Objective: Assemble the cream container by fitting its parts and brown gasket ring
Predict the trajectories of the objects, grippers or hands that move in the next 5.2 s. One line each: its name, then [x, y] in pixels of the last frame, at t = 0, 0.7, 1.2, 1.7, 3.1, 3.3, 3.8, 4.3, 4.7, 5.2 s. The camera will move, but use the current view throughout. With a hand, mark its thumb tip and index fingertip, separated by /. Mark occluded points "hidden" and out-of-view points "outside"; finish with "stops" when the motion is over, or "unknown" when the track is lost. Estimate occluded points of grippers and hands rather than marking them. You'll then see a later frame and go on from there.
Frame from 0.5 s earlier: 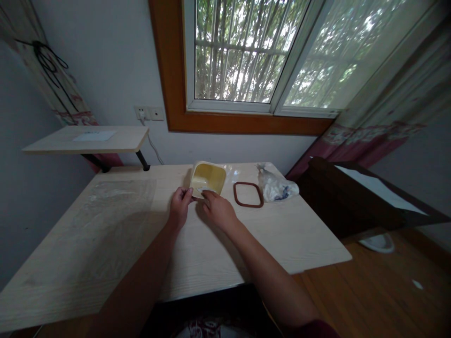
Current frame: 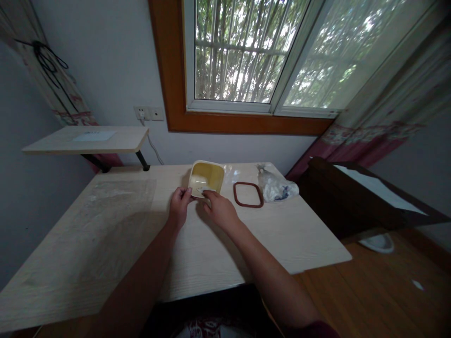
cream plastic container: [206, 178] [211, 178] [212, 178] [216, 179] [210, 179] stops
small white wipe: [206, 191] [200, 193] hidden hidden [217, 191] [216, 190] [216, 190] [210, 191] [205, 193] [211, 191]
left hand: [190, 190]/[190, 193] [196, 192]/[194, 195] [201, 195]/[198, 198] [202, 195]/[198, 198] [197, 193]/[195, 196] stops
right hand: [206, 205]/[203, 193] [202, 195]/[201, 193] [203, 190]/[202, 188] [206, 189]/[208, 188] [221, 199]/[218, 195] [222, 199]/[218, 197] [221, 200]/[214, 195] [211, 205]/[206, 195] [208, 210]/[202, 196] [214, 207]/[209, 194]

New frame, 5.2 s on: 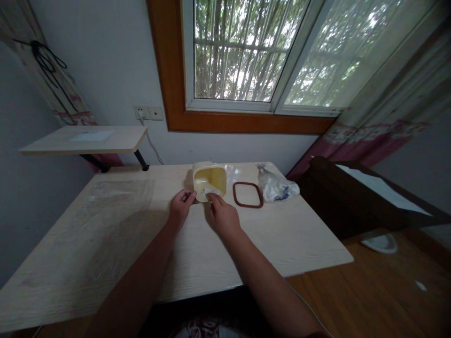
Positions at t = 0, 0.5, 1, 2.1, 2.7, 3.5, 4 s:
left hand: [197, 193]/[194, 195] [197, 193]/[195, 195] [197, 193]/[194, 195] [197, 193]/[195, 195] [199, 195]/[199, 197] [186, 188]/[181, 189] [192, 192]/[187, 195]

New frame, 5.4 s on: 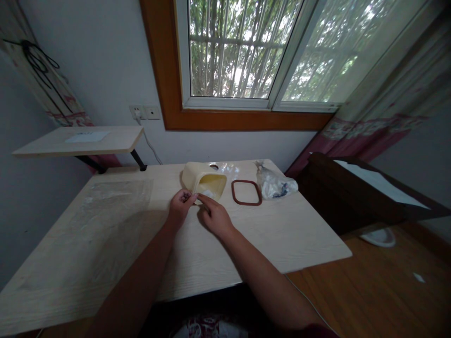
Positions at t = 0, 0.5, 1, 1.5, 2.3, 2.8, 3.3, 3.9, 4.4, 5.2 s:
small white wipe: [207, 194] [208, 193] [212, 191] [209, 193] [211, 191] [212, 191] [205, 193] [215, 188] [215, 190] [208, 195]
left hand: [197, 195]/[190, 199] [194, 193]/[189, 197] [191, 191]/[189, 195] [192, 191]/[191, 194] [187, 188]/[187, 192] [187, 189]/[187, 191] [194, 191]/[190, 195] [191, 190]/[190, 194] [190, 189]/[186, 192] [190, 190]/[185, 190]
right hand: [206, 211]/[197, 195] [208, 210]/[198, 195] [210, 208]/[206, 192] [205, 211]/[199, 194] [206, 209]/[202, 193] [207, 208]/[203, 192] [202, 212]/[196, 193] [212, 205]/[207, 191] [212, 202]/[208, 194] [205, 209]/[199, 199]

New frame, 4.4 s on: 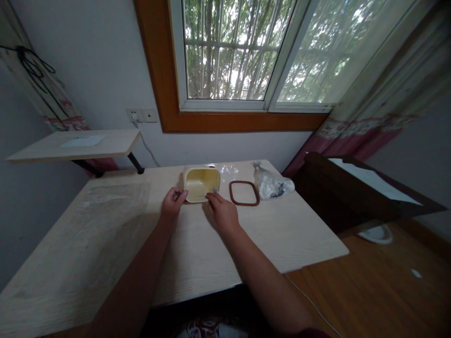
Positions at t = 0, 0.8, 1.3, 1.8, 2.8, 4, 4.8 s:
small white wipe: [213, 192] [205, 196] hidden hidden hidden [206, 188] [203, 193]
left hand: [187, 191]/[183, 194] [187, 192]/[183, 192] [188, 193]/[183, 194] [187, 192]/[184, 193] [183, 192]/[180, 196] [177, 189]/[178, 191] [175, 189]/[174, 188]
right hand: [210, 204]/[206, 196] [203, 211]/[197, 201] [194, 199]/[195, 199] [196, 191]/[197, 191] [183, 196]/[184, 195] [206, 199]/[201, 196] [201, 205]/[197, 203]

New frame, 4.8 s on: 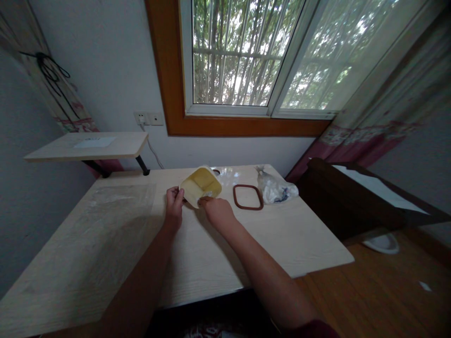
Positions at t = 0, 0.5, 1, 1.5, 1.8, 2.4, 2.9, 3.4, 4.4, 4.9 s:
cream plastic container: [201, 186] [200, 186] [204, 184] [201, 182] [194, 179] [193, 180] [191, 180] [190, 183] stops
small white wipe: [208, 195] [211, 193] [211, 195] [206, 197] [212, 195] [248, 192] [243, 199] stops
left hand: [182, 191]/[180, 190] [181, 189]/[179, 193] [187, 191]/[186, 195] [184, 191]/[184, 193] [179, 188]/[179, 193] [177, 188]/[178, 192] [175, 187]/[174, 193] [175, 184]/[173, 192] [148, 213]/[146, 209] [140, 217]/[139, 213]
right hand: [206, 207]/[202, 206] [209, 205]/[207, 205] [205, 206]/[200, 199] [205, 203]/[201, 196] [215, 200]/[212, 194] [248, 192]/[246, 189] [249, 202]/[242, 194] [250, 202]/[243, 196] [248, 202]/[240, 197] [245, 204]/[237, 199]

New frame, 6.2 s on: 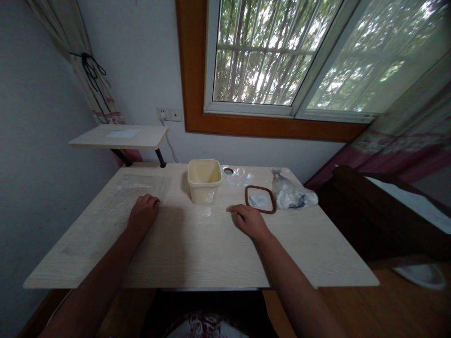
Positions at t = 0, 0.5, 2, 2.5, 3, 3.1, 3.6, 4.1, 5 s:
clear plastic bag: [116, 213] [117, 212] [157, 208] [146, 232] [156, 218] [158, 222] [166, 225] [170, 224] [170, 222]
left hand: [159, 203]/[160, 204] [156, 201]/[157, 203] [136, 197]/[137, 198] [138, 192]/[141, 194] [123, 174]/[125, 171] [132, 184]/[131, 178] [187, 195]/[185, 196] [183, 193]/[182, 196] [172, 180]/[173, 182]
right hand: [240, 216]/[228, 211] [242, 215]/[230, 210] [184, 234]/[201, 180] [184, 212]/[185, 213] [213, 186]/[215, 195] [210, 188]/[214, 197] [191, 197]/[197, 200] [180, 204]/[193, 204] [195, 198]/[195, 190]

